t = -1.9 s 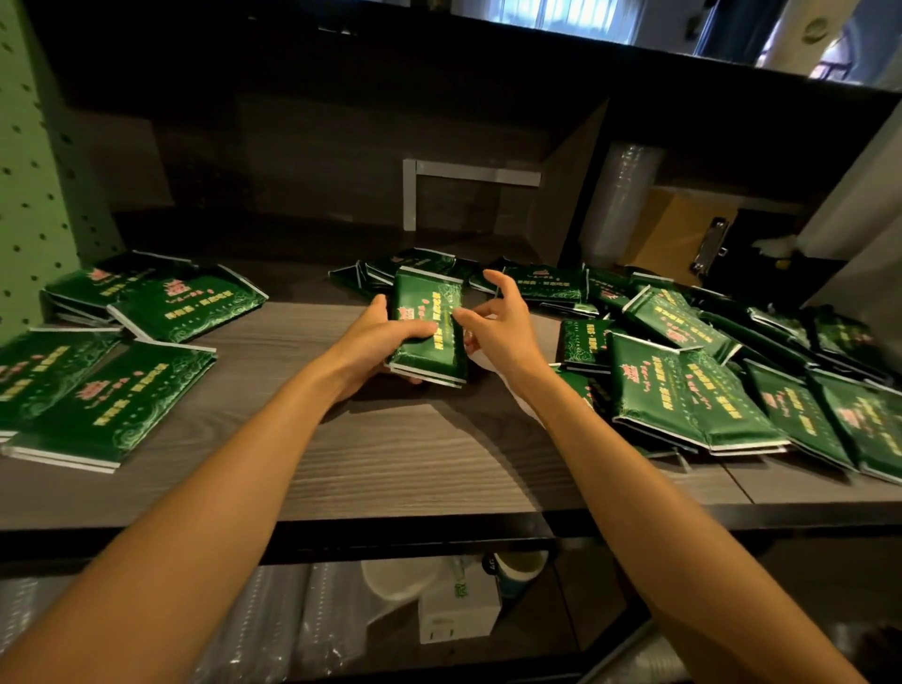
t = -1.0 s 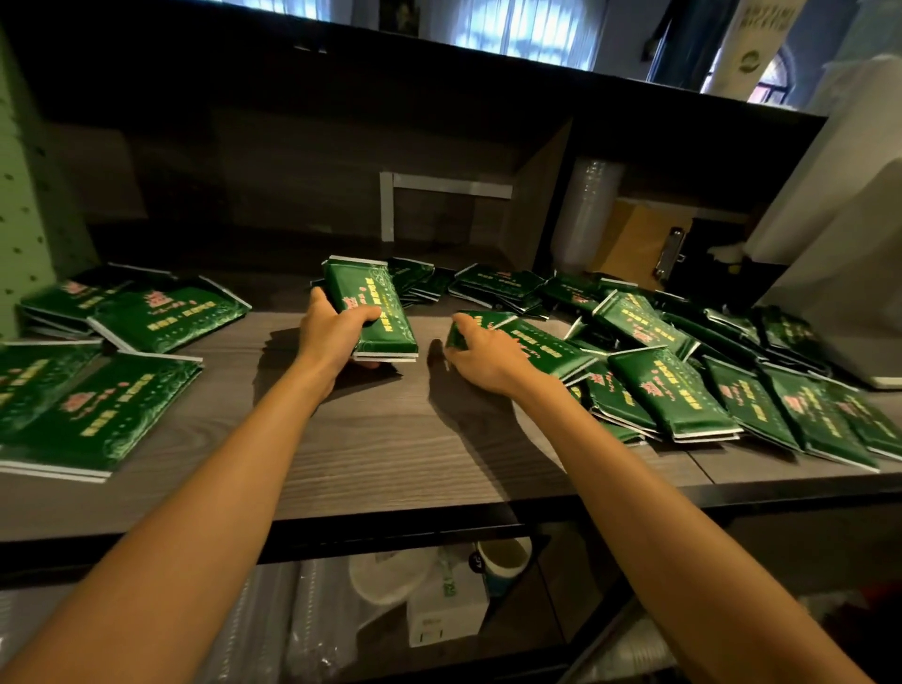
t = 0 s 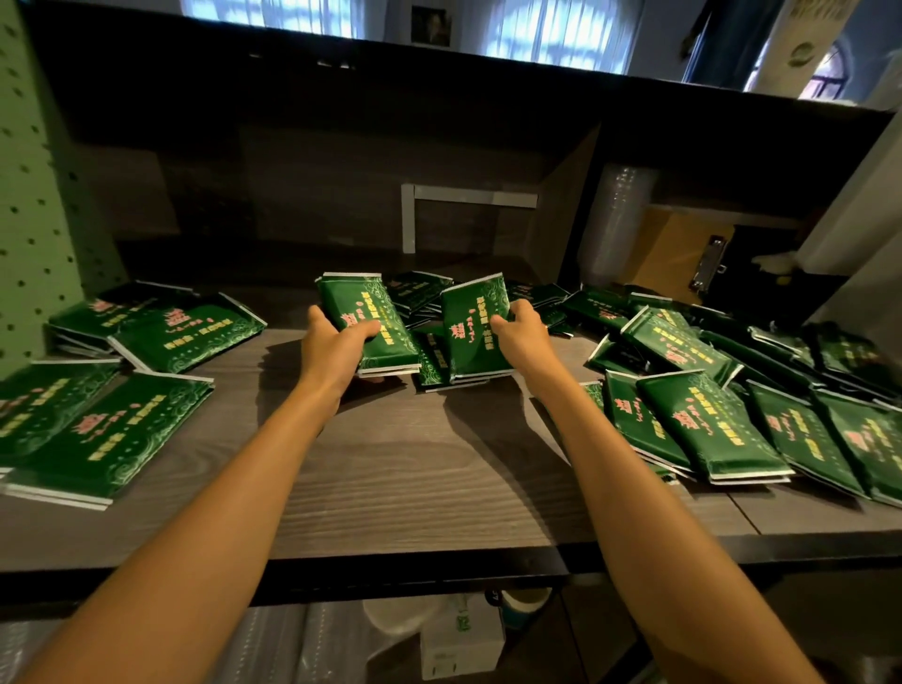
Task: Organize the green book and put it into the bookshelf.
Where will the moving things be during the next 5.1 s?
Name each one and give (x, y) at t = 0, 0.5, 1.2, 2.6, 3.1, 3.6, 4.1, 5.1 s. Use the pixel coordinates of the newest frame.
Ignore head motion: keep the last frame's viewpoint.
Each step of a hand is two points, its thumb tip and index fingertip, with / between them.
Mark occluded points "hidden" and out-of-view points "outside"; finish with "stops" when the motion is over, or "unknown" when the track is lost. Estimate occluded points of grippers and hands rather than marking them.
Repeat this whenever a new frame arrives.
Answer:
stack of green booklets: (369, 324) (416, 358) (371, 343) (420, 362) (430, 363) (406, 353) (388, 342) (412, 358)
green booklet: (476, 327) (421, 326) (370, 326) hidden hidden hidden hidden hidden
green booklet: (431, 355) (439, 352) (449, 347) (432, 341) (431, 345) (406, 336) (386, 325) hidden
green booklet: (592, 405) (592, 405) (592, 405) (592, 405) (563, 439) (500, 417) (482, 390) (412, 324)
left hand: (376, 319)/(348, 307) (397, 302)/(384, 315) (362, 312)/(333, 308) (401, 306)/(401, 323) (429, 337)/(411, 331) (407, 327)/(381, 324) (385, 317)/(357, 315) (394, 286)/(377, 314)
right hand: (493, 314)/(495, 313) (431, 321)/(445, 307) (437, 358)/(475, 347) (460, 329)/(459, 317) (516, 361)/(522, 347) (475, 371)/(464, 338) (457, 382)/(508, 365) (429, 326)/(450, 331)

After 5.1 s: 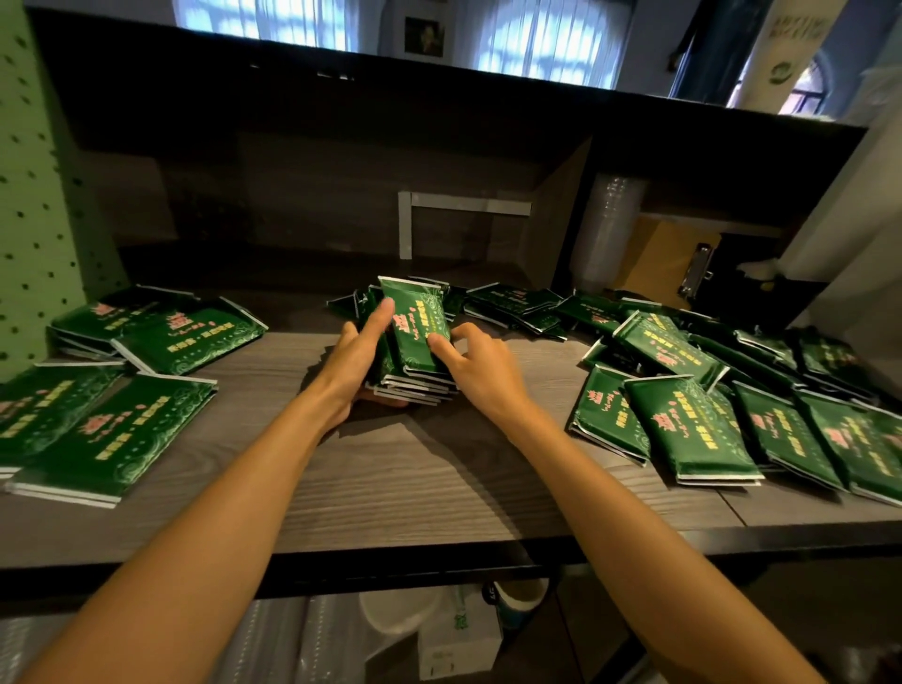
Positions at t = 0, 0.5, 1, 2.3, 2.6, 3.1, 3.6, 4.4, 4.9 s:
stack of green booklets: (411, 360) (423, 359) (406, 343) (425, 356) (429, 353) (448, 360) (417, 336) (397, 332) (414, 333)
green booklet: (610, 412) (628, 428) (494, 393) (420, 325) (428, 335) (453, 354) (407, 319) (387, 304) hidden
green booklet: (691, 429) (691, 429) (691, 429) (691, 429) (691, 429) (669, 447) (502, 392) (473, 302) (412, 293)
left hand: (396, 290)/(377, 317) (418, 337)/(400, 328) (401, 325)/(380, 322) (405, 296)/(396, 318) (424, 341)/(406, 335) (441, 345)/(422, 337) (412, 327)/(390, 323) (398, 320)/(362, 322) (411, 297)/(385, 318)
right hand: (429, 329)/(448, 334) (532, 375)/(561, 365) (487, 364)/(507, 333) (438, 319)/(468, 303) (457, 319)/(485, 290) (545, 388)/(585, 362) (489, 369)/(521, 331) (489, 329)/(482, 294) (432, 310)/(439, 307)

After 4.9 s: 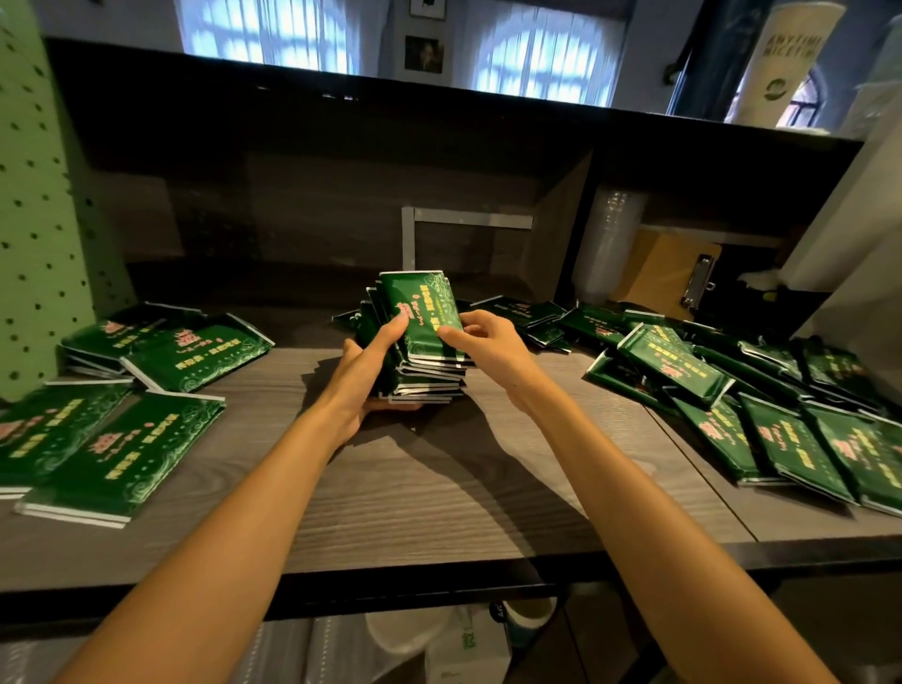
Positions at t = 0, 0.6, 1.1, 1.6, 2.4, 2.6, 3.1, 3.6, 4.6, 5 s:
stack of green booklets: (420, 348) (441, 347) (439, 367) (420, 348) (306, 348) (318, 345) (378, 324) (345, 332) (361, 377) (365, 380)
green booklet: (424, 316) (457, 352) (445, 378) (421, 351) (282, 333) (297, 331) (368, 314) hidden hidden hidden
green booklet: (124, 456) (124, 456) (124, 456) (124, 456) (153, 451) (184, 449) (291, 331) (330, 337) (355, 402) (358, 405)
left hand: (417, 313)/(391, 333) (435, 397)/(426, 316) (445, 387)/(429, 318) (415, 376)/(415, 327) (156, 419)/(123, 401) (212, 410)/(163, 412) (289, 292)/(291, 299) (311, 292)/(298, 288) (345, 298)/(381, 310) (359, 294)/(360, 264)
right hand: (437, 326)/(444, 322) (461, 380)/(440, 335) (466, 398)/(440, 329) (434, 385)/(428, 337) (316, 348)/(306, 358) (327, 348)/(319, 356) (355, 325)/(384, 325) (343, 338)/(353, 326) (366, 424)/(392, 317) (366, 423)/(391, 320)

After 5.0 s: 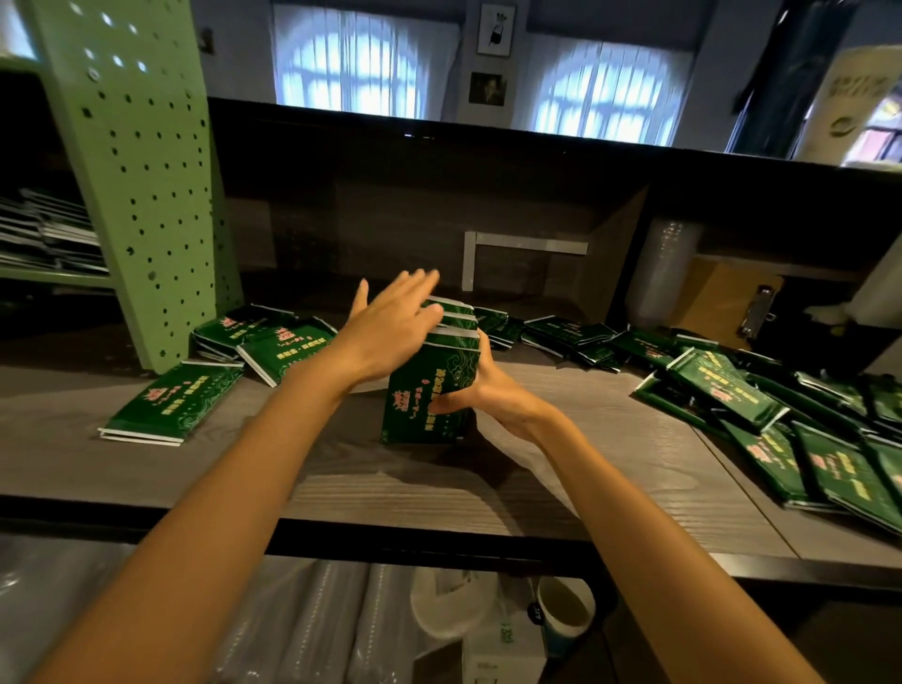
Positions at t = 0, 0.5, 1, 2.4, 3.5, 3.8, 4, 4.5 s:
stack of green booklets: (433, 377) (432, 381) (438, 379) outside outside outside outside outside
green booklet: (430, 394) (431, 394) (439, 393) outside outside outside outside outside
left hand: (436, 302)/(436, 278) (477, 342)/(451, 290) (452, 386)/(399, 308) outside outside outside outside outside
right hand: (432, 414)/(456, 328) (427, 416)/(456, 334) (447, 421)/(449, 344) outside/(8, 205) outside/(69, 40) outside outside/(34, 32) (3, 32)/(138, 5)

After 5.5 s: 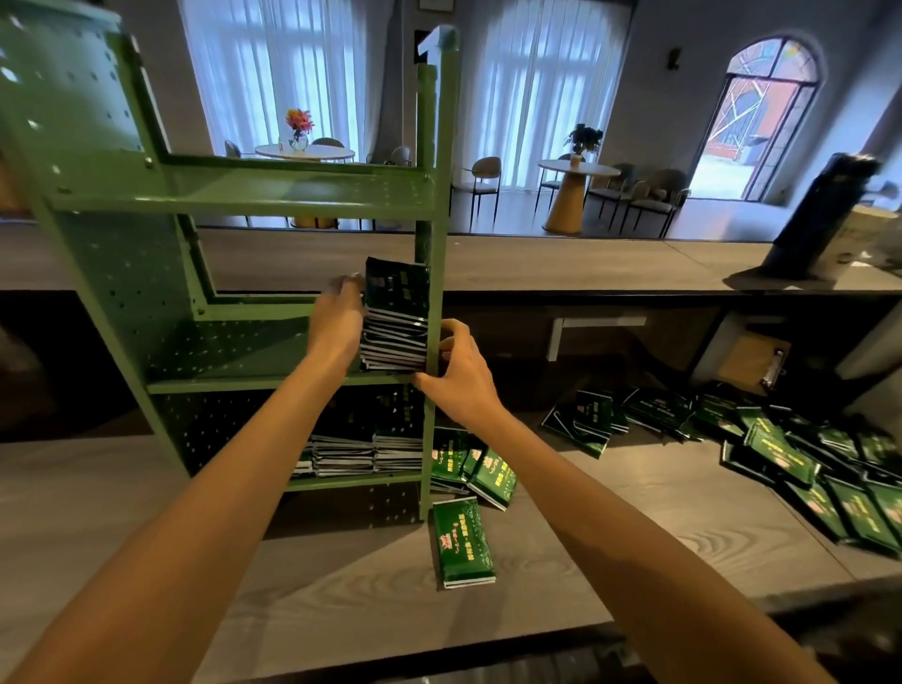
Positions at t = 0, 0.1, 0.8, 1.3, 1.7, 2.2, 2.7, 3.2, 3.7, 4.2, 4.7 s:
green booklet: (779, 451) (779, 451) (779, 451) (790, 452) (731, 458) (668, 468) (670, 474) (657, 468) (647, 469) stops
green booklet: hidden hidden (740, 461) (740, 461) (740, 461) (740, 461) (740, 461) (749, 468) (684, 461) (688, 472) (691, 460)
left hand: (359, 274)/(377, 286) (353, 287)/(357, 283) (641, 433)/(634, 440) (698, 458)/(691, 468) (654, 453)/(649, 449) (636, 461)/(636, 455) (654, 464)/(639, 452) (641, 458)/(612, 432) (620, 453)/(616, 435) (620, 454)/(634, 451) (625, 459)/(631, 446)
right hand: (409, 372)/(439, 320) (432, 378)/(453, 325) (672, 462)/(661, 436) (739, 472)/(748, 441) (690, 463)/(696, 433) (673, 457)/(678, 449) (673, 457)/(676, 447) (703, 458)/(709, 434) (698, 455)/(686, 421) (682, 474)/(685, 446) (694, 456)/(689, 453)

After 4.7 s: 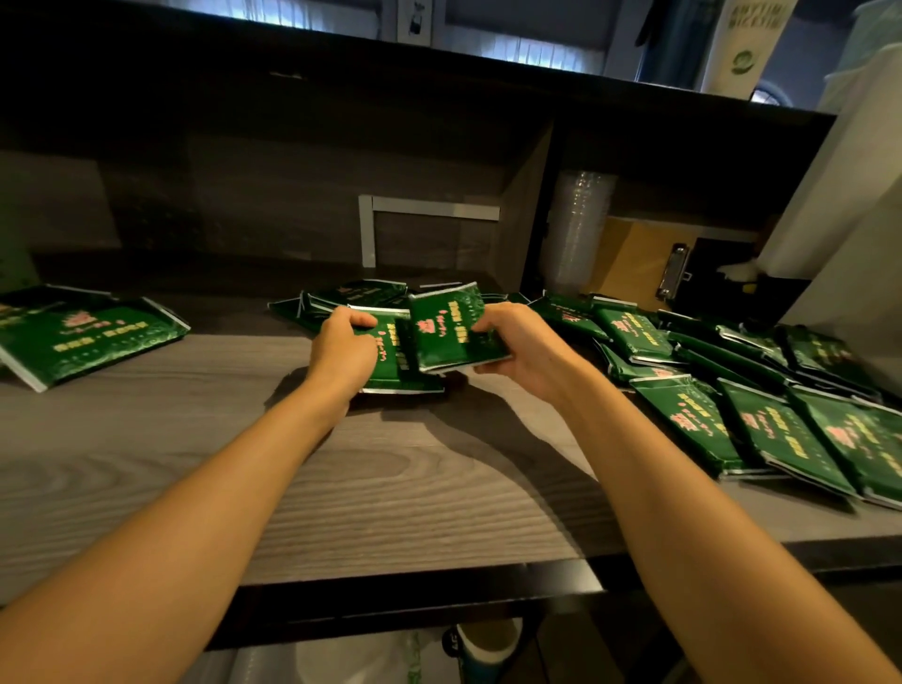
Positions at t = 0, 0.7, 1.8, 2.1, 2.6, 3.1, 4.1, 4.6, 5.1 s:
green booklet: (390, 353) (414, 385) (375, 380) (374, 380) (388, 383) (419, 392) (397, 393) (383, 378) (402, 368)
green booklet: (457, 327) (414, 350) (369, 344) (371, 342) (387, 345) hidden hidden hidden hidden
green booklet: (634, 367) (638, 370) (479, 377) (486, 386) (454, 312) (423, 348) (406, 352) (382, 331) hidden
green booklet: (688, 424) (688, 424) (688, 424) (688, 424) (688, 424) (688, 424) (509, 384) (490, 328) (403, 315)
left hand: (361, 341)/(375, 319) (399, 339)/(391, 307) (341, 346)/(359, 312) (344, 346)/(370, 312) (368, 331)/(370, 302) (415, 338)/(405, 297) (401, 336)/(399, 310) (369, 317)/(366, 295) (403, 319)/(369, 297)
right hand: (473, 328)/(462, 322) (545, 356)/(577, 333) (482, 351)/(496, 333) (459, 372)/(489, 372) (467, 316)/(483, 304) (494, 333)/(485, 338) (500, 382)/(541, 376) (506, 320)/(530, 302) (429, 328)/(440, 323)

